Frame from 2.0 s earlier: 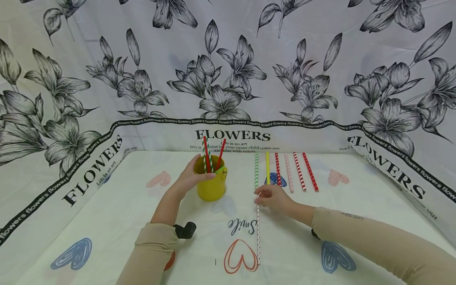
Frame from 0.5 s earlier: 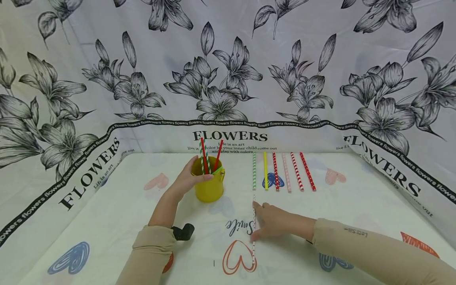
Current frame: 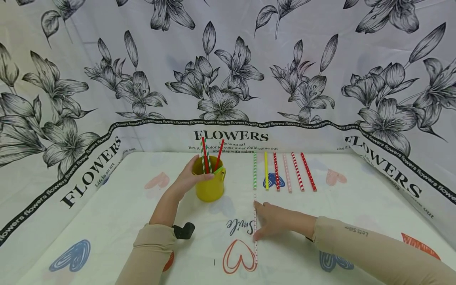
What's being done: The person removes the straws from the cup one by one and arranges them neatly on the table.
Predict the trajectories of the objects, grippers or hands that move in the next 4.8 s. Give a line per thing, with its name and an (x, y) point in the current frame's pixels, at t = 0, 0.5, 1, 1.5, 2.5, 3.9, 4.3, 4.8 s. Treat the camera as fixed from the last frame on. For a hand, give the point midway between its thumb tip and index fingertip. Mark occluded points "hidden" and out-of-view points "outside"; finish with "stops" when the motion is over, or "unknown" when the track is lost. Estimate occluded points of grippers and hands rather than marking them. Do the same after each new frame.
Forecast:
lime green straw: (217, 172) (217, 172) (217, 172) (217, 172) (223, 169) (280, 187) (279, 202) (275, 222)
right hand: (248, 222) (245, 209) (228, 179) (215, 168) (221, 165) (275, 147) (272, 167) (267, 188)

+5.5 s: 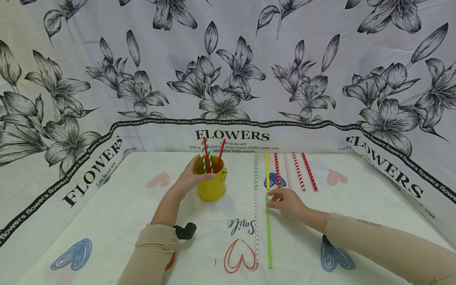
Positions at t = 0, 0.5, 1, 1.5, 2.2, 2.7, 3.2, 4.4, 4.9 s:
red straw: (221, 154) (221, 154) (221, 154) (221, 154) (221, 154) (221, 154) (221, 154) (226, 154) (235, 151)
right hand: (262, 202) (258, 222) (259, 220) (260, 220) (250, 190) (232, 158) (220, 149) (222, 143) (239, 134)

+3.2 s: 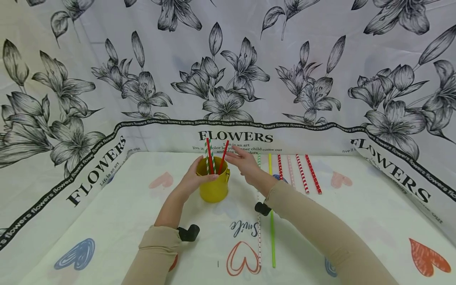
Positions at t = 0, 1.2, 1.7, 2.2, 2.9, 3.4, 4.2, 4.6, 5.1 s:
red straw: (224, 156) (229, 156) (239, 152) (259, 145) (287, 185) (288, 216) (290, 234) stops
right hand: (223, 151) (226, 145) (243, 135) (268, 126) (283, 154) (279, 187) (277, 209) (280, 218) (279, 223)

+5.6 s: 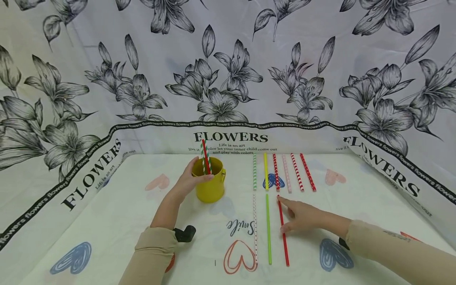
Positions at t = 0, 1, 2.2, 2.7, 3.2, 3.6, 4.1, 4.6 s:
green and white striped straw: (209, 162) (209, 162) (209, 158) (219, 158) (230, 154) (243, 143) (268, 147) (289, 163)
right hand: (273, 216) (227, 160) (202, 155) (213, 153) (227, 148) (244, 138) (266, 138) (284, 138)

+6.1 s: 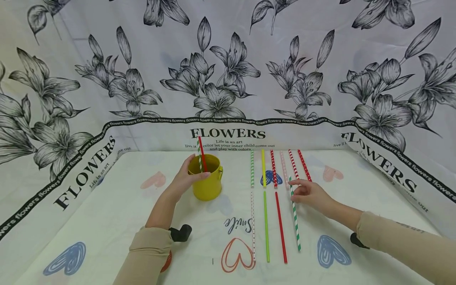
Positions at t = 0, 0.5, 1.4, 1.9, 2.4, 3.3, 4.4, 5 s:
green and white striped straw: (295, 215) (296, 223) (298, 226) stops
red straw: (202, 154) (202, 154) (202, 154) (202, 154) (202, 154) (202, 154) (203, 154) (217, 150)
right hand: (285, 192) (283, 203) (285, 214) (284, 214) (280, 196) (231, 158) (195, 153) (211, 145)

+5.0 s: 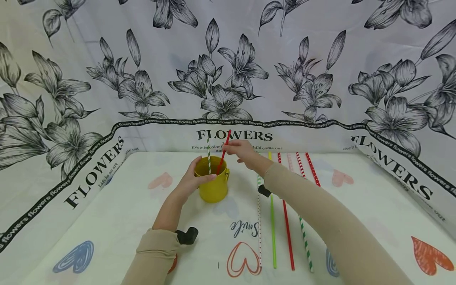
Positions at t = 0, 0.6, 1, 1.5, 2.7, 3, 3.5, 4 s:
red straw: (224, 152) (245, 142) (270, 137) (305, 170) (318, 221) (318, 227) (317, 231) (317, 231)
right hand: (217, 147) (245, 134) (270, 128) (298, 141) (306, 193) (304, 200) (305, 208) (304, 215)

